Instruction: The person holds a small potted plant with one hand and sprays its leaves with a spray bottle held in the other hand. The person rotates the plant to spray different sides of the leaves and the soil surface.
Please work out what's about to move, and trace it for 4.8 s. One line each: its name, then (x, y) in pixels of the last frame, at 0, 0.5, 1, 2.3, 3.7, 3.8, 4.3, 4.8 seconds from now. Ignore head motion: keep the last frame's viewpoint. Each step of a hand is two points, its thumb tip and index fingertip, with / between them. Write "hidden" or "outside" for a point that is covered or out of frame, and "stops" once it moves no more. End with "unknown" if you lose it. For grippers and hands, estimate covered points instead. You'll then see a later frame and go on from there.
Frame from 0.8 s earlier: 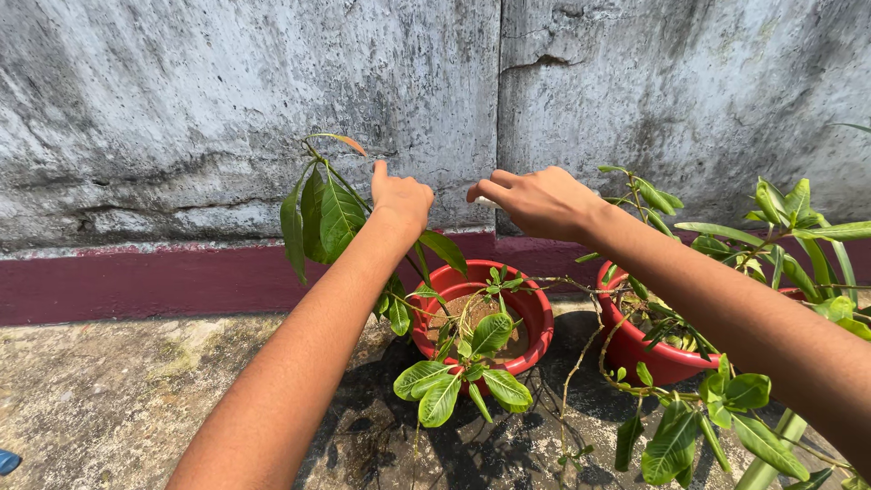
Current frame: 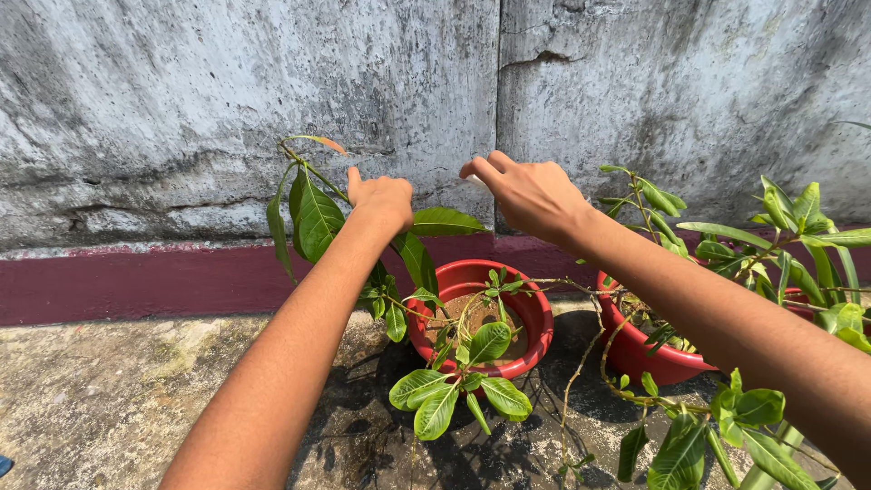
small clear spray bottle with white nozzle: (512, 204) (538, 206) (535, 207) (458, 222) (461, 173) (458, 178) (460, 206) (450, 194)
slender plant with long dark green leaves: (340, 225) (346, 226) (354, 228) (354, 245) (342, 243) (350, 242) stops
left hand: (393, 221)/(398, 206) (398, 214)/(405, 205) (410, 202)/(413, 190) (371, 212)/(379, 200) (411, 246)/(405, 234) (407, 278)/(406, 261) (387, 265)/(381, 224) (291, 255)/(292, 235)
right hand: (501, 191)/(468, 172) (539, 198)/(500, 175) (538, 201)/(497, 176) (431, 232)/(401, 179) (432, 181)/(397, 124) (428, 189)/(390, 127) (432, 217)/(397, 161) (408, 185)/(423, 154)

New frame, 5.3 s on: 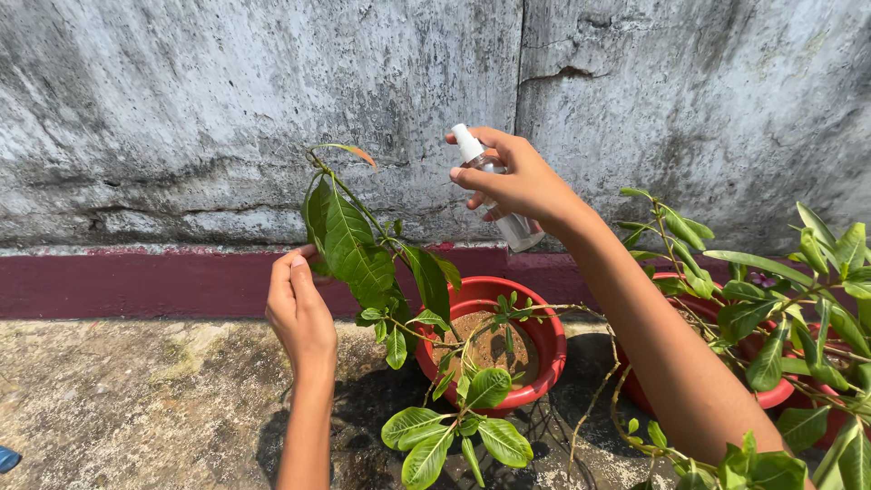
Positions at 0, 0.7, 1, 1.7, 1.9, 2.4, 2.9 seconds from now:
small clear spray bottle with white nozzle: (498, 191) (508, 189) (508, 205) (498, 227) (502, 240) (489, 250) (497, 267)
slender plant with long dark green leaves: (370, 250) (375, 242) (379, 245) (372, 239) (378, 242) (393, 262) (391, 269)
left hand: (297, 260)/(312, 252) (342, 255)/(347, 241) (355, 259)/(353, 229) (340, 217)/(368, 210) (368, 226)/(381, 213) (413, 248)/(408, 233) (414, 251)/(407, 241)
right hand: (452, 176)/(450, 139) (482, 113)/(479, 164) (467, 127)/(487, 194) (458, 157)/(470, 217) (450, 174)/(479, 231) (443, 190)/(477, 242) (455, 201)/(475, 253)

